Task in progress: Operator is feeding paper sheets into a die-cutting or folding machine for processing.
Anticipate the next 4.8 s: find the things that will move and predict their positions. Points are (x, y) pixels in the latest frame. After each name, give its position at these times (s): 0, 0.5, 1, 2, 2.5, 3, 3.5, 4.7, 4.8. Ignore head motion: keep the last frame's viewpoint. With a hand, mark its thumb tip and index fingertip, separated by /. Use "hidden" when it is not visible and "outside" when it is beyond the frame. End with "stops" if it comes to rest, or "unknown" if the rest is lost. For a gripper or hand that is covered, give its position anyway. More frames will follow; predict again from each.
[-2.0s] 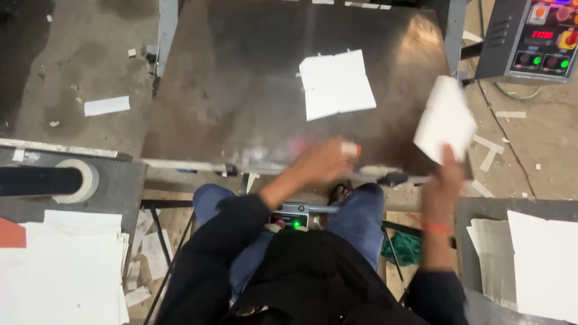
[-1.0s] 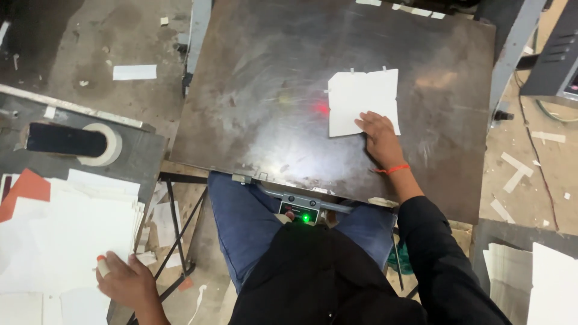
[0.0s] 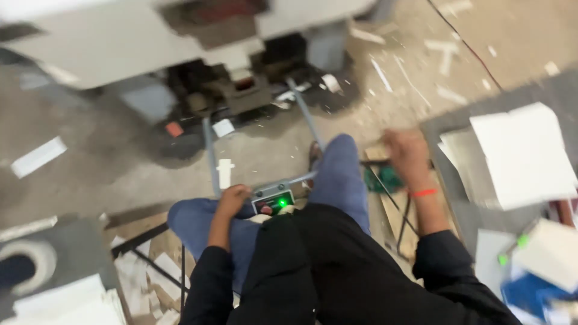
white die-cut paper sheet: hidden hidden hidden (199, 175) outside outside hidden hidden hidden
white die-cut paper sheet: (524, 155) (527, 142) (519, 146) (249, 72) (246, 66) (249, 32) hidden hidden outside
white die-cut paper sheet: hidden hidden hidden (493, 154) (493, 154) (493, 154) (507, 148) (494, 133) (493, 132)
left hand: (250, 190)/(249, 191) (245, 189)/(246, 190) (245, 188)/(244, 187) (193, 215)/(192, 206) outside (182, 206)/(178, 202) (250, 191)/(249, 188) (253, 179)/(259, 170) (281, 166)/(289, 155)
right hand: (393, 142)/(387, 137) (488, 174)/(509, 164) (497, 175)/(500, 176) (281, 93)/(264, 89) (276, 93)/(262, 84) (242, 68)/(237, 48) (478, 146)/(495, 151) unknown

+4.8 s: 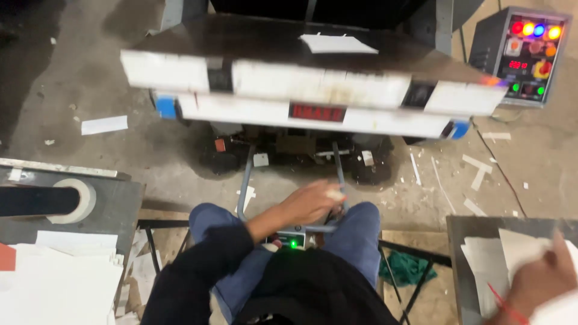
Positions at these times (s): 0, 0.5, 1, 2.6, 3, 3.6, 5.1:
white die-cut paper sheet: (338, 44) (316, 167) (81, 265) (71, 285) (71, 285) (71, 285) hidden
white die-cut paper sheet: (537, 257) (339, 130) (325, 126) hidden hidden (61, 291) (61, 291)
white die-cut paper sheet: hidden (525, 269) (525, 269) hidden (536, 274) (530, 256) (326, 126)
left hand: (325, 210)/(335, 203) (315, 214)/(315, 178) (104, 310)/(89, 292) (271, 221)/(269, 222) (270, 218)/(267, 218) (327, 229)/(330, 226) (171, 244)/(172, 240)
right hand: (542, 256)/(541, 236) (349, 156)/(339, 144) (341, 151)/(328, 144) unknown

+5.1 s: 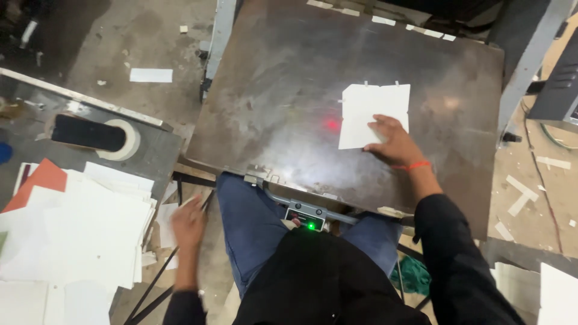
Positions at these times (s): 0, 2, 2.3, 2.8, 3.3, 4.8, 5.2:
white die-cut paper sheet: (374, 116) (409, 30) (378, 98) (189, 166) (103, 231) (103, 231) hidden
white die-cut paper sheet: (560, 296) (571, 293) (437, 122) (373, 108) (374, 115) hidden hidden
white die-cut paper sheet: hidden hidden (565, 302) (565, 302) (565, 302) (565, 294) (576, 313)
left hand: (198, 208)/(200, 204) (356, 213)/(357, 210) (371, 151)/(367, 120) (177, 208)/(179, 194) (145, 244)/(123, 239) (294, 193)/(291, 192) (292, 194)/(289, 192)
right hand: (365, 150)/(370, 125) outside (432, 169)/(429, 147) (379, 136)/(370, 129) (370, 147)/(368, 132) (539, 301)/(549, 317) (536, 311)/(563, 318)

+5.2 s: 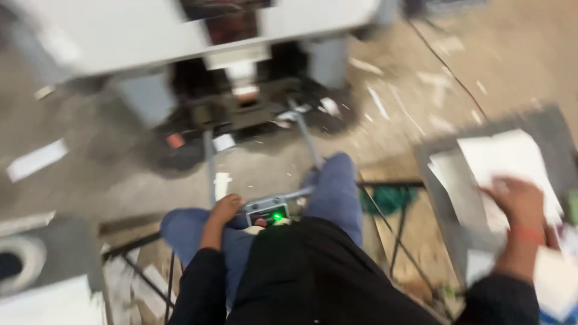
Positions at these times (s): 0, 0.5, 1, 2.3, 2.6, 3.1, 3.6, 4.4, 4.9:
white die-cut paper sheet: hidden (268, 40) (268, 40) (250, 180) outside outside outside outside hidden
white die-cut paper sheet: (508, 172) (522, 160) (519, 169) (289, 94) (268, 84) (264, 83) (261, 82) (243, 1) hidden
white die-cut paper sheet: hidden hidden hidden (478, 159) (478, 159) (478, 159) (478, 159) (493, 167) (499, 169)
left hand: (244, 200)/(242, 199) (293, 200)/(297, 191) (274, 201)/(264, 193) (227, 215)/(231, 196) outside (277, 204)/(272, 192) (278, 212)/(277, 199) (198, 211)/(191, 209) (239, 202)/(238, 195)
right hand: (478, 189)/(499, 182) (478, 163)/(508, 158) (474, 168)/(492, 166) (310, 122)/(295, 113) (292, 108)/(281, 107) (290, 105)/(280, 103) (280, 117)/(271, 97) (330, 96)/(324, 92) (449, 179)/(466, 169)

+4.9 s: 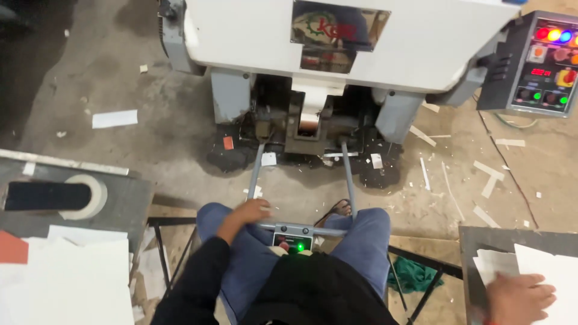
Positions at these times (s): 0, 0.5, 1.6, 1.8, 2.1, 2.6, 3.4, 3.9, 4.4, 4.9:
white die-cut paper sheet: hidden hidden (323, 165) (254, 183) (89, 263) (85, 285) hidden hidden hidden hidden
white die-cut paper sheet: (549, 280) (551, 276) (350, 129) (340, 116) (342, 117) (343, 118) hidden hidden hidden (335, 107)
white die-cut paper sheet: hidden hidden (540, 271) (540, 271) (540, 271) (540, 271) outside (565, 279) (551, 275) (363, 134)
left hand: (270, 214)/(270, 207) (278, 207)/(273, 211) (328, 212)/(328, 177) (235, 216)/(240, 203) (109, 296)/(107, 284) (201, 237)/(199, 230) (274, 202)/(273, 201) (273, 211)/(271, 208) (287, 216)/(288, 216) (342, 162)/(332, 136)
right hand: (489, 269)/(510, 265) (550, 291)/(561, 293) (352, 158)/(339, 143) (346, 143)/(332, 136) (350, 142)/(338, 138) (331, 137)/(332, 123) (518, 278)/(571, 298) (541, 293)/(552, 292) (541, 296)/(546, 285) (374, 164)/(365, 145)

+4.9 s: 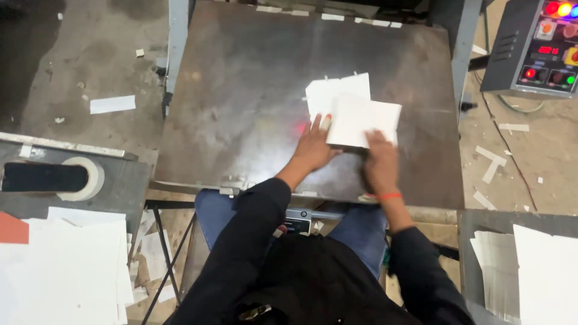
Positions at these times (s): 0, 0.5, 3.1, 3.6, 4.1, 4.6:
white die-cut paper sheet: (336, 93) (187, 187) (83, 254) (83, 254) hidden hidden
white die-cut paper sheet: (364, 123) (340, 108) (360, 43) (320, 151) (90, 232) (82, 252)
white die-cut paper sheet: (548, 275) (548, 275) hidden (354, 113) (337, 105) (336, 107)
left hand: (341, 151)/(332, 125) (173, 233)/(179, 212) (330, 199)/(333, 199) (320, 198)/(321, 166) (111, 277)/(102, 264) (161, 245)/(158, 234)
right hand: (374, 154)/(366, 134) (358, 136)/(342, 127) unknown

